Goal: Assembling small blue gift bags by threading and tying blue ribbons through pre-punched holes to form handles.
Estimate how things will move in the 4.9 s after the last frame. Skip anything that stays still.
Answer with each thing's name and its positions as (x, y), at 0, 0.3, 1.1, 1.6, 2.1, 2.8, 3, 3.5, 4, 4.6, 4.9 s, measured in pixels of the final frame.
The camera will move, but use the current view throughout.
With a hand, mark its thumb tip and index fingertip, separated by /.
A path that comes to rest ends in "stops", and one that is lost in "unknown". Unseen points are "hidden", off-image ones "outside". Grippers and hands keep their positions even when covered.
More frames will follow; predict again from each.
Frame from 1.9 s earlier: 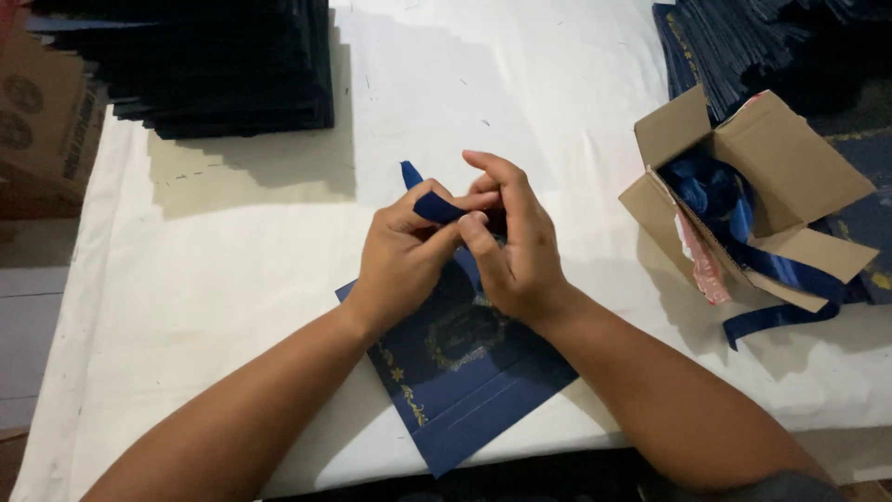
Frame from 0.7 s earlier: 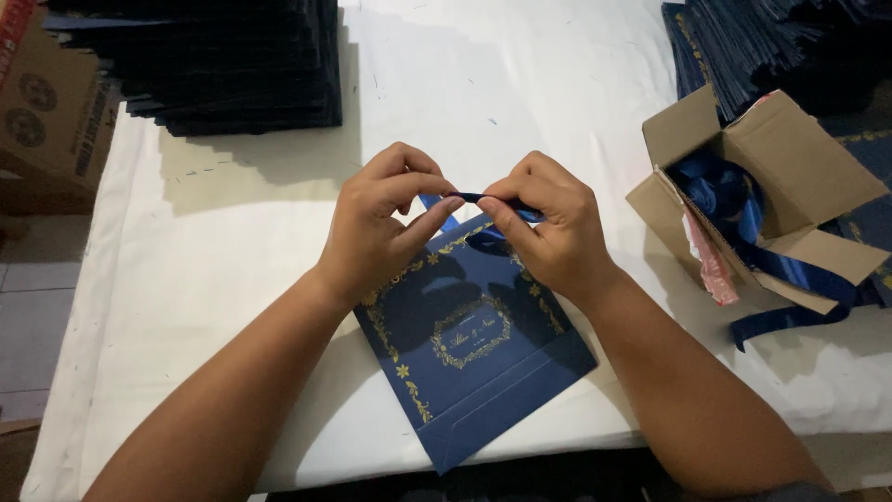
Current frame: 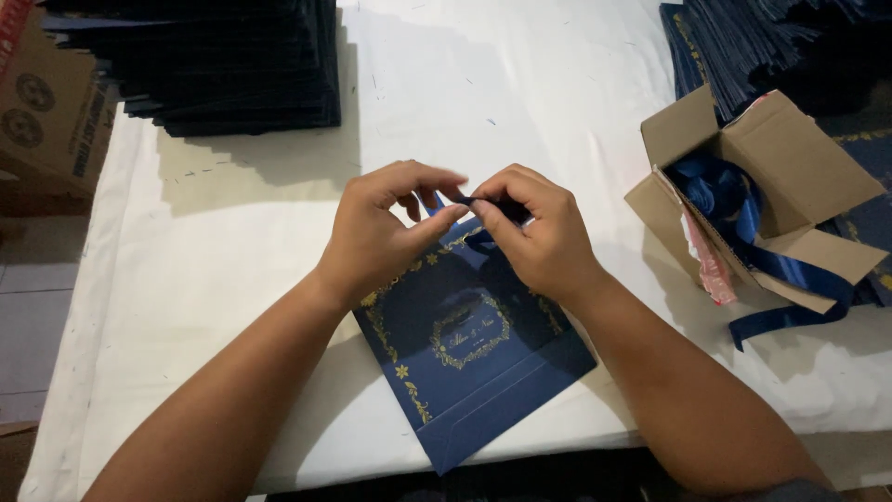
navy gift bag with gold print: (470, 336) (470, 336) (470, 336) (470, 336) (470, 336) (470, 336) (470, 336) (467, 335) (483, 317) stops
blue satin ribbon: (474, 206) (471, 207) (468, 210) (467, 217) (478, 234) (461, 222) (462, 226) (452, 227) (517, 189) (519, 192) (528, 184)
left hand: (464, 206)/(463, 176) (459, 204)/(465, 192) (451, 211)/(461, 200) (452, 218)/(461, 207) (456, 222)/(466, 213) (445, 213)/(451, 228) (446, 217)/(452, 231) (384, 268)/(374, 273) (429, 248)/(427, 251) (419, 266)/(437, 266) (423, 269)/(430, 260)
right hand: (477, 200)/(473, 208) (476, 198)/(467, 208) (479, 208)/(472, 204) (477, 210)/(466, 213) (477, 202)/(471, 209) (458, 215)/(459, 216) (458, 221)/(462, 222) (461, 218)/(460, 222) (443, 255)/(451, 259) (441, 260)/(452, 262) (432, 268)/(441, 250)

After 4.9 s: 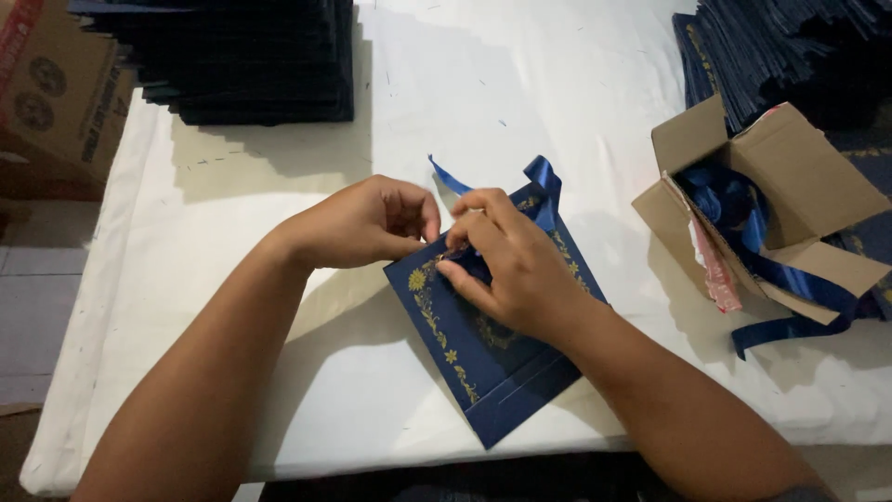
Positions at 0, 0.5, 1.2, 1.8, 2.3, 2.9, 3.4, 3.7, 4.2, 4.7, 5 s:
navy gift bag with gold print: (495, 311) (437, 357) (419, 364) (430, 370) (431, 374) (454, 365) (469, 371) (469, 374) (469, 373) (466, 363) (465, 363)
blue satin ribbon: (539, 183) (433, 251) (474, 272) (482, 260) (473, 292) (466, 334) (459, 297) (459, 298) (458, 276) (453, 270) (454, 268)
left hand: (432, 263)/(439, 254) (378, 189)/(379, 171) (447, 261)/(439, 254) (443, 260)/(435, 258) (440, 241)/(391, 253) (421, 240)/(398, 252) (431, 203)/(408, 222) (426, 234)/(406, 244) (418, 210)/(411, 206) (424, 161)/(426, 156) (422, 142)/(431, 141)
right hand: (441, 262)/(451, 244) (429, 293)/(429, 219) (518, 303)/(521, 291) (528, 254)/(511, 239) (481, 265)/(507, 263) (488, 237)/(496, 240) (493, 188)/(502, 194) (482, 233)/(502, 226) (494, 206)/(498, 199) (482, 179)/(477, 156) (474, 172)/(463, 189)

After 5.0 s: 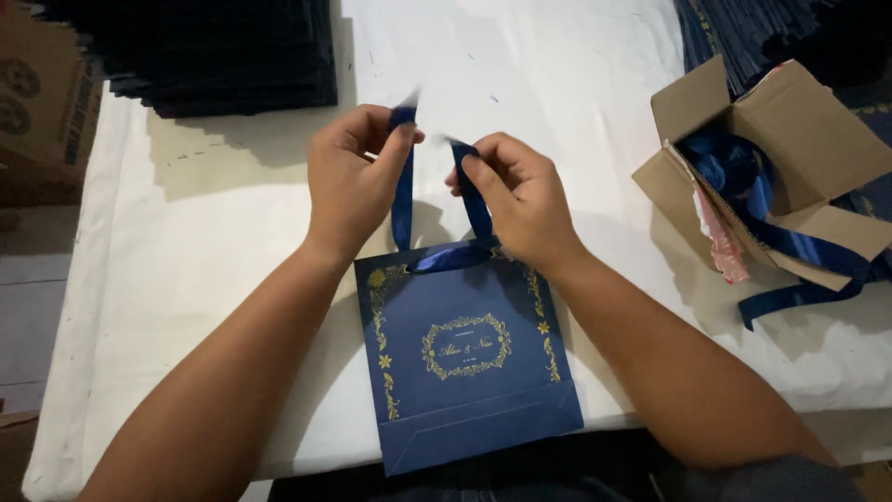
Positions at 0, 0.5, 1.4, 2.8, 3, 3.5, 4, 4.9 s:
navy gift bag with gold print: (466, 353) (470, 354) (470, 354) (470, 354) (465, 344) (466, 325) (469, 298) (461, 301)
blue satin ribbon: (449, 255) (458, 198) (472, 206) (450, 197) (455, 197) (442, 186) (450, 186) (452, 200)
left hand: (408, 124)/(418, 123) (442, 166)/(454, 161) (437, 149)/(449, 137) (405, 123)/(422, 121) (397, 119)/(411, 114) (369, 110)/(384, 109) (427, 146)/(431, 136) (428, 200)/(439, 112)
right hand: (465, 154)/(454, 172) (460, 169)/(461, 185) (476, 150)/(461, 165) (448, 194)/(437, 195) (434, 205)/(445, 176) (445, 196)/(450, 183) (465, 179)/(462, 190) (429, 197)/(450, 213)

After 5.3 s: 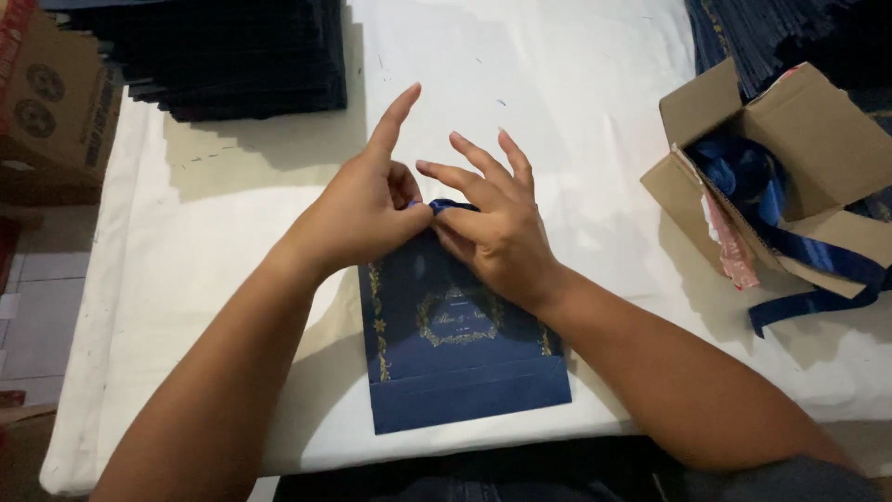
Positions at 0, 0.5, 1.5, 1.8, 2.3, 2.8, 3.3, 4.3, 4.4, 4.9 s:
blue satin ribbon: (443, 208) (456, 194) (459, 201) (456, 203) (455, 199) (456, 200) (453, 200) (460, 196) (465, 197) (468, 201)
left hand: (424, 213)/(419, 91) (455, 183)/(419, 64) (447, 182)/(442, 85) (452, 182)/(434, 86) (449, 194)/(442, 86) (442, 175)/(420, 73) (439, 182)/(428, 124) (437, 167)/(416, 85) (446, 174)/(426, 98) (457, 192)/(461, 186)
right hand: (428, 218)/(444, 232) (461, 186)/(458, 197) (479, 193)/(465, 198) (468, 180)/(463, 182) (460, 194)/(473, 179) (459, 198)/(465, 176) (462, 190)/(460, 196) (465, 186)/(465, 183) (473, 179)/(469, 177) (474, 187)/(472, 181)

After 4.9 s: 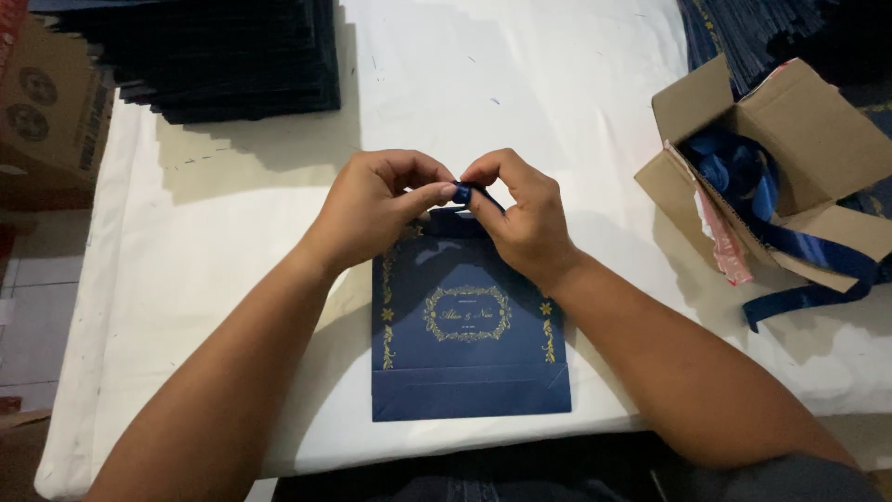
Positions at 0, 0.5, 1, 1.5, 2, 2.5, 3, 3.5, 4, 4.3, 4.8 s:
blue satin ribbon: (460, 201) (453, 213) (455, 194) (456, 186) (458, 189) (458, 184) (468, 176) (480, 186) (479, 180) (480, 195) (479, 196)
left hand: (449, 193)/(453, 186) (442, 202)/(444, 207) (443, 170)/(445, 177) (444, 165)/(446, 170) (451, 168)/(453, 166) (450, 164)/(452, 167) (488, 203)/(487, 146) (480, 204)/(491, 206) (473, 203)/(481, 206) stops
right hand: (465, 187)/(464, 181) (457, 205)/(457, 197) (457, 190)/(450, 175) (465, 180)/(449, 184) (469, 172)/(456, 187) (468, 171)/(460, 202) (465, 170)/(457, 182) (474, 165)/(465, 171) (455, 184)/(461, 180) (472, 174)/(480, 173) (487, 163)/(482, 165)

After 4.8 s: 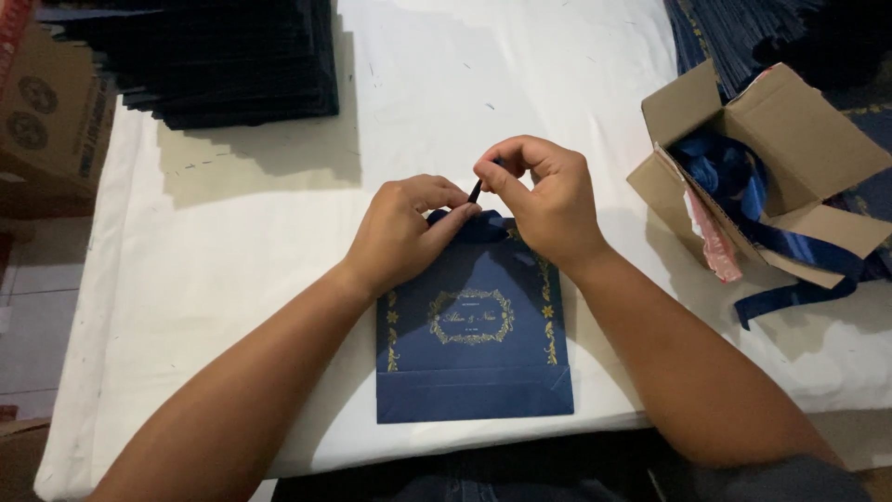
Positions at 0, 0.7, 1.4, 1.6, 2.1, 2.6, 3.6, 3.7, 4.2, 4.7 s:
navy gift bag with gold print: (472, 318) (472, 318) (536, 304) (553, 279) (587, 372) (622, 362) (620, 286) (600, 283) (481, 243) (459, 258)
blue satin ribbon: (474, 198) (474, 190) (568, 144) (662, 197) (652, 438) (587, 357) (644, 327) (623, 288) (485, 155) hidden
left hand: (469, 205)/(476, 208) (470, 197)/(475, 207) (474, 299)/(435, 291) (505, 333)/(490, 325) outside/(520, 354) outside/(523, 396) (594, 422)/(571, 305) (553, 348)/(565, 243) (424, 168)/(421, 154) (316, 139)/(364, 131)
right hand: (481, 166)/(476, 168) (480, 161)/(484, 156) outside (803, 4)/(851, 40) (776, 466)/(745, 306) outside/(583, 379) outside outside (540, 170)/(543, 183) (513, 410)/(489, 332)

